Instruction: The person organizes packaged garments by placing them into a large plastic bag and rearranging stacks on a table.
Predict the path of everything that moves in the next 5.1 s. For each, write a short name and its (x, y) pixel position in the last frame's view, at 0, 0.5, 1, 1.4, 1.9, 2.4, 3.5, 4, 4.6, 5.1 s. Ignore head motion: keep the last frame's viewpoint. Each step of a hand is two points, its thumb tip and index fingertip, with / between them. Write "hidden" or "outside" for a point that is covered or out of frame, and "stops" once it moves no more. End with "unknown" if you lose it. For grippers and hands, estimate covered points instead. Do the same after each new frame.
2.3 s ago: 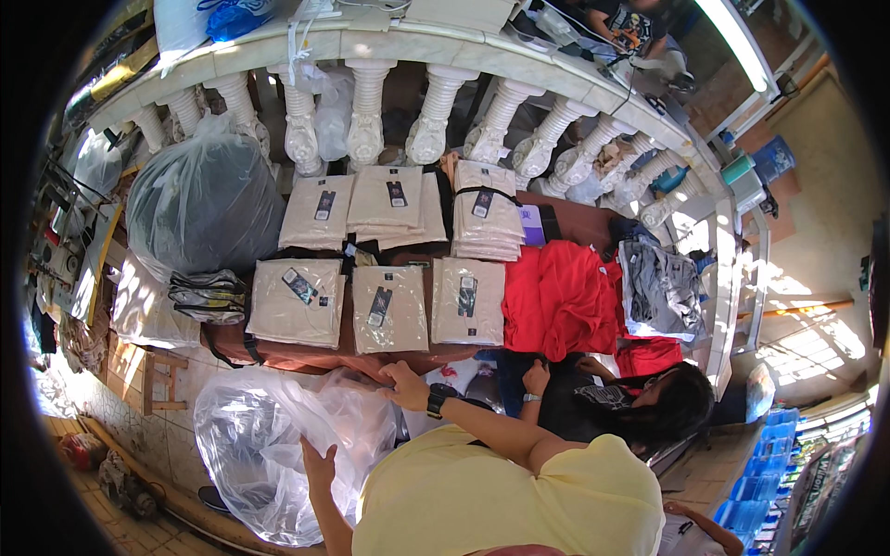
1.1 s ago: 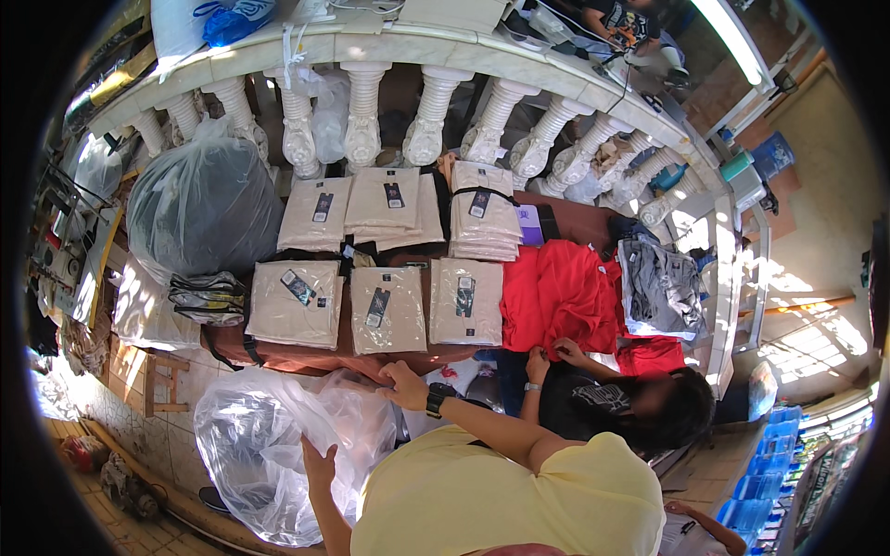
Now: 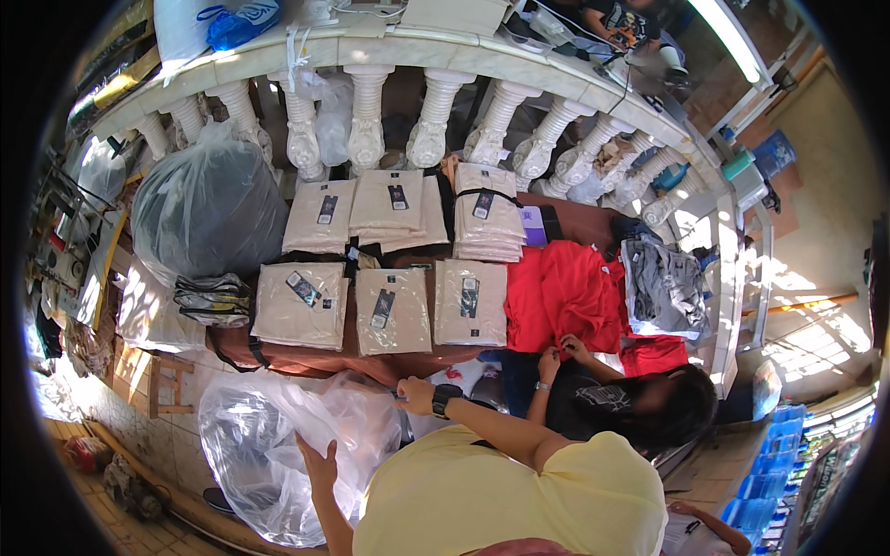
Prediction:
right hand: (396, 406)/(401, 392) (390, 407)/(392, 395) (395, 394)/(402, 386) (396, 392)/(406, 383) (393, 388)/(404, 382) (392, 389)/(404, 383) (390, 378)/(399, 368) (536, 219)/(548, 201) (575, 218)/(633, 196) (381, 414)/(354, 363)

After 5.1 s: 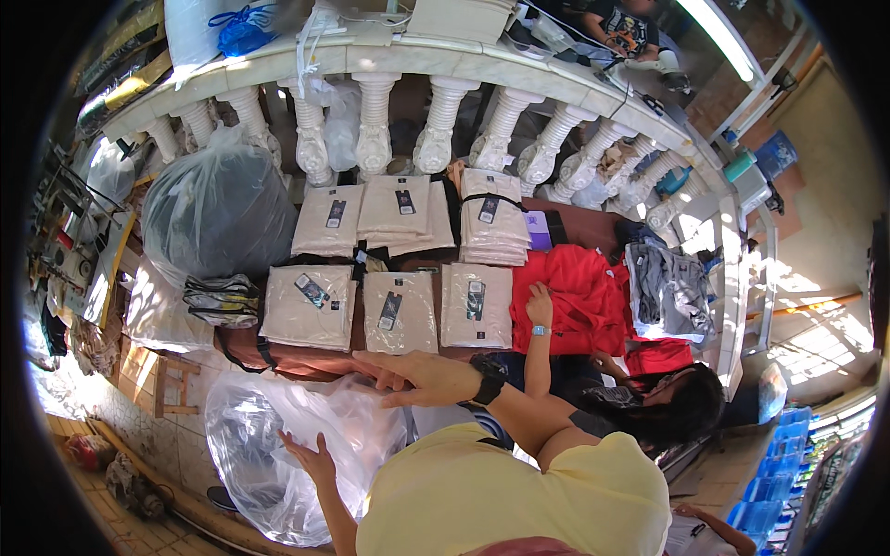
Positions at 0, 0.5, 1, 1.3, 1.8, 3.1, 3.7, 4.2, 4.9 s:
large clear plastic bag: (299, 453) (300, 450) (300, 448) (300, 448) (299, 449) (298, 448) (299, 448) (303, 449) (264, 472)
left hand: (318, 435)/(279, 430) (321, 437)/(283, 430) (326, 439)/(287, 431) (326, 440)/(287, 431) (328, 441)/(289, 429) (330, 442)/(292, 429) (331, 442)/(291, 427) (333, 441)/(294, 426) (399, 432)/(388, 420)
right hand: (389, 407)/(364, 357) (380, 428)/(368, 408) (379, 424)/(384, 409) (378, 424)/(386, 411) (377, 421)/(383, 408) (375, 418)/(382, 406) (374, 418)/(381, 406) (378, 417)/(385, 406) (328, 439)/(330, 432)

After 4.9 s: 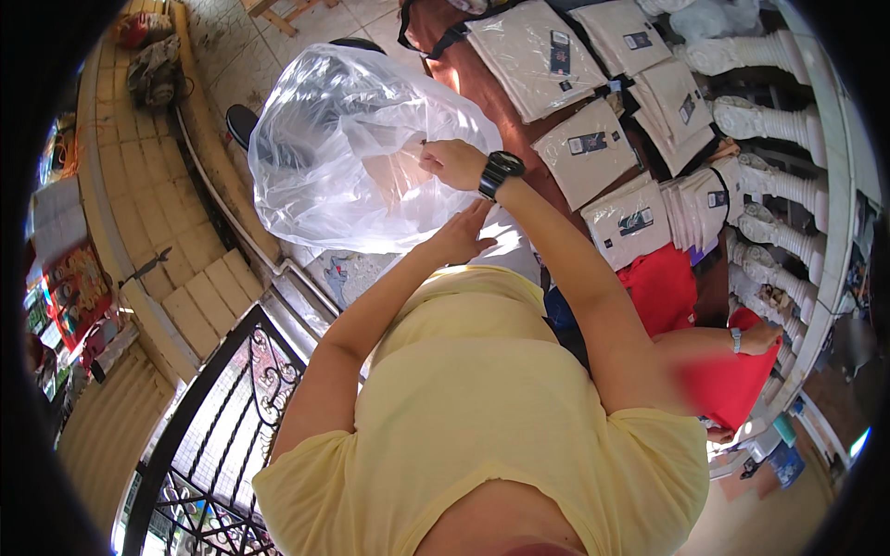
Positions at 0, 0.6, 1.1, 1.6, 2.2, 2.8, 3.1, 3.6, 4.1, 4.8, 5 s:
large clear plastic bag: (369, 150) (387, 164) (396, 172) (403, 173) (382, 132) (382, 132) (382, 132) (382, 132) (382, 132) (382, 132) (368, 133)
packaged beige garment with dark tag: hidden (411, 164) (411, 164) (419, 180) (337, 173) (521, 157) (588, 189) (585, 186) (586, 184) (590, 155) (607, 153)
left hand: (490, 230)/(493, 210) (462, 255)/(456, 233) (436, 241)/(429, 222) (439, 232)/(429, 214) (360, 195)/(350, 188) (386, 152)/(399, 137) (530, 169)/(531, 150) (543, 177)/(543, 157) (542, 187)/(556, 162) (483, 155)/(464, 118) (433, 209)/(409, 170)
right hand: (424, 165)/(432, 160) (410, 181)/(419, 178) (423, 192)/(432, 189) (451, 172)/(460, 174) (372, 218)/(381, 217) (547, 205)/(566, 157) (581, 215)/(578, 202) (583, 220)/(578, 211) (589, 212)/(589, 207) (593, 170)/(617, 172) (453, 108)/(456, 97)

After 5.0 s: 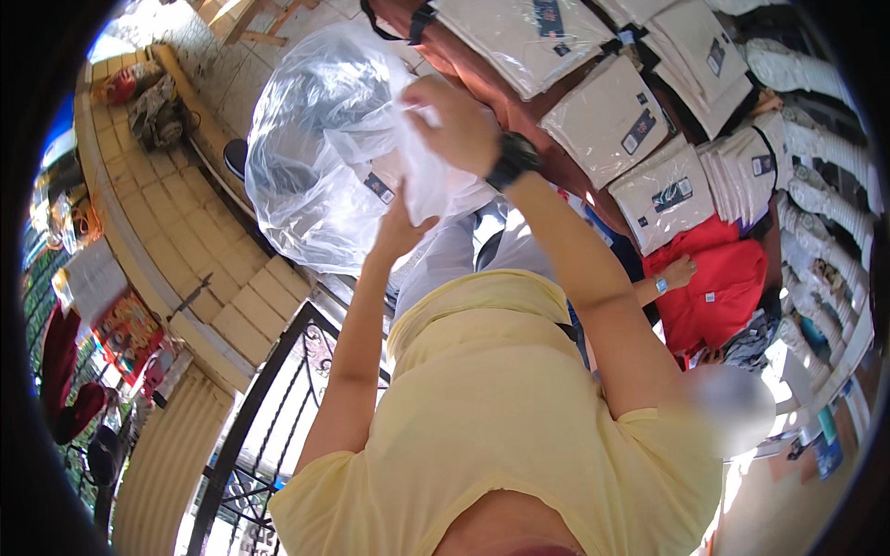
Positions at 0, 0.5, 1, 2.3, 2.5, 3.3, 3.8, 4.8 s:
large clear plastic bag: (355, 150) (423, 161) (424, 177) (386, 146) (386, 146) (386, 146) (386, 146) (397, 183)
packaged beige garment with dark tag: (382, 178) (382, 178) (422, 164) (661, 284) (672, 242) (643, 160) (621, 124) (630, 114)
left hand: (440, 213)/(409, 176) (524, 266)/(528, 250) (521, 275)/(513, 237) (499, 144)/(509, 130) (534, 146)/(537, 130) (592, 189)/(590, 167) (509, 202)/(503, 175) (524, 290)/(540, 280)
right hand: (424, 114)/(425, 101) (447, 179)/(455, 163) (473, 159)/(483, 149) (600, 216)/(611, 178) (610, 217)/(620, 188) (631, 206)/(626, 189) (652, 120)/(656, 97) unknown

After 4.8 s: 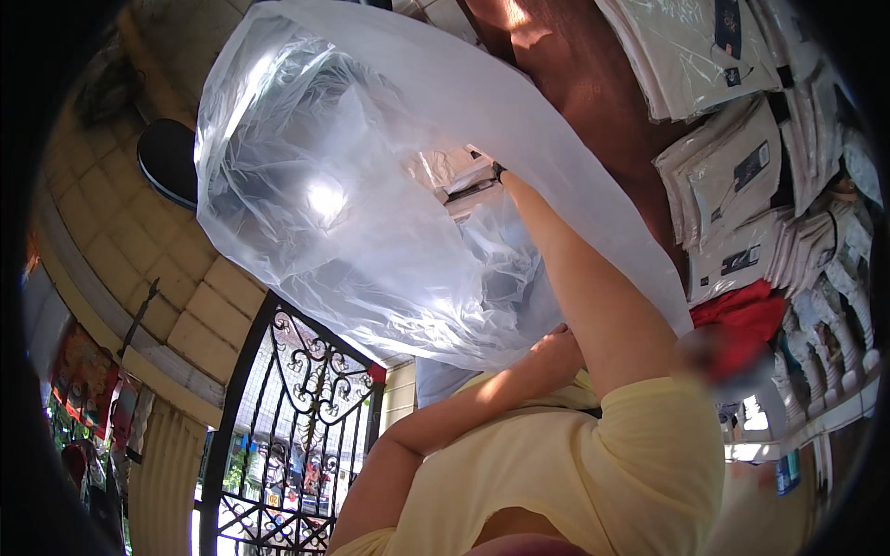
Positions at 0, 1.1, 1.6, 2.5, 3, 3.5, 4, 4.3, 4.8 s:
large clear plastic bag: (410, 195) (492, 147) stops
packaged beige garment with dark tag: hidden (609, 276) (704, 250) (672, 247) (678, 234) (681, 269) (682, 264) (673, 279) (680, 242)
left hand: (576, 363)/(594, 348) (534, 420)/(544, 370) (755, 321)/(753, 269) (693, 268)/(689, 221) (700, 251)/(692, 204) (707, 280)/(703, 231) (682, 290)/(679, 224) (681, 314)/(680, 247) (671, 235)/(663, 187)

